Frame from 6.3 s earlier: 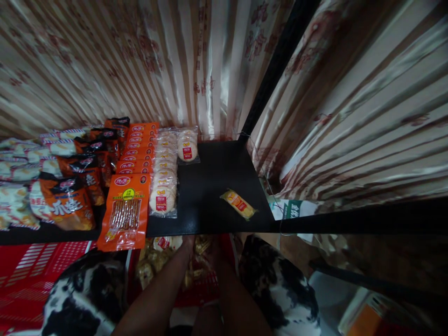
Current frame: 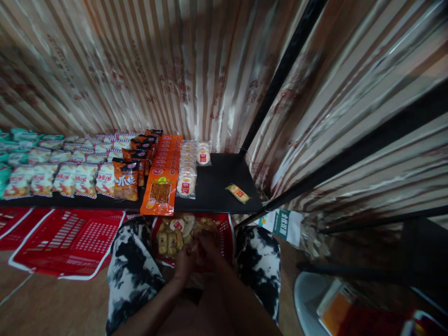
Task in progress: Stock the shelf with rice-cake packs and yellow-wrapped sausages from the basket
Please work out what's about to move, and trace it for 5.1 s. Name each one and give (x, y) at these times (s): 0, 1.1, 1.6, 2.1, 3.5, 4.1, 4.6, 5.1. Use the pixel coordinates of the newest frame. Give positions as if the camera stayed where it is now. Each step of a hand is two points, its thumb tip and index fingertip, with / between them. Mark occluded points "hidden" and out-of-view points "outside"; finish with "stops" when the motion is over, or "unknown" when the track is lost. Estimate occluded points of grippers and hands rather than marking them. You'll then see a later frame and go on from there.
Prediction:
round rice-cake pack with red label: hidden (199, 229) (199, 234) (196, 234) (207, 210) (209, 195) (210, 186) (210, 178)
left hand: (192, 253)/(195, 249) (180, 242)/(185, 236) unknown

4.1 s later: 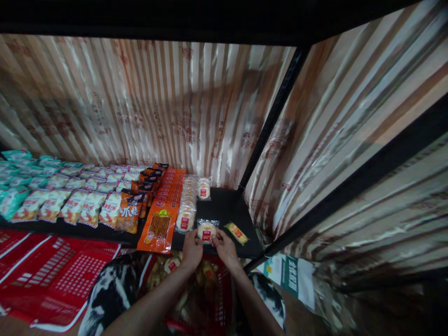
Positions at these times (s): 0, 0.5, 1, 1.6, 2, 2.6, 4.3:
round rice-cake pack with red label: (206, 232) (208, 223) (208, 214) (207, 207) (207, 202) (205, 196) (204, 196)
left hand: (198, 241)/(200, 231) (202, 235)/(202, 224) (207, 230)/(207, 219) (209, 223)/(212, 213) (208, 209)/(208, 205) unknown
right hand: (213, 235)/(211, 231) (213, 228)/(212, 222) (212, 220)/(211, 215) (212, 212)/(212, 208) (210, 208)/(211, 204) (208, 202)/(209, 199) (209, 217)/(205, 212)

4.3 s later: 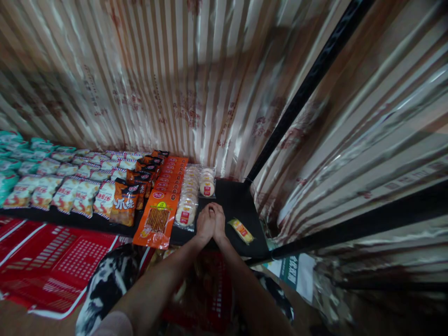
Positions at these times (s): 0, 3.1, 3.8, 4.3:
round rice-cake pack with red label: hidden (193, 277) (201, 264) (205, 247)
right hand: (212, 212)/(208, 206) (197, 282)/(195, 278) (209, 267)/(205, 265) (214, 248)/(212, 243)

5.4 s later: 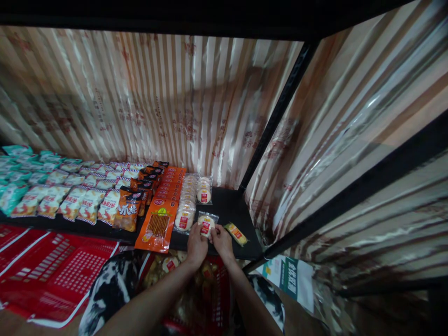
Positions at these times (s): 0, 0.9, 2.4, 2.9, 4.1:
round rice-cake pack with red label: (206, 226) (206, 211) (205, 200) stops
left hand: (201, 238)/(204, 226) (207, 229)/(210, 215) (209, 220)/(209, 207) (209, 219)/(208, 205) (211, 222)/(210, 211)
right hand: (213, 228)/(210, 227) (212, 213)/(210, 212) (211, 202)/(212, 200) (210, 203)/(211, 198) (213, 209)/(212, 204)

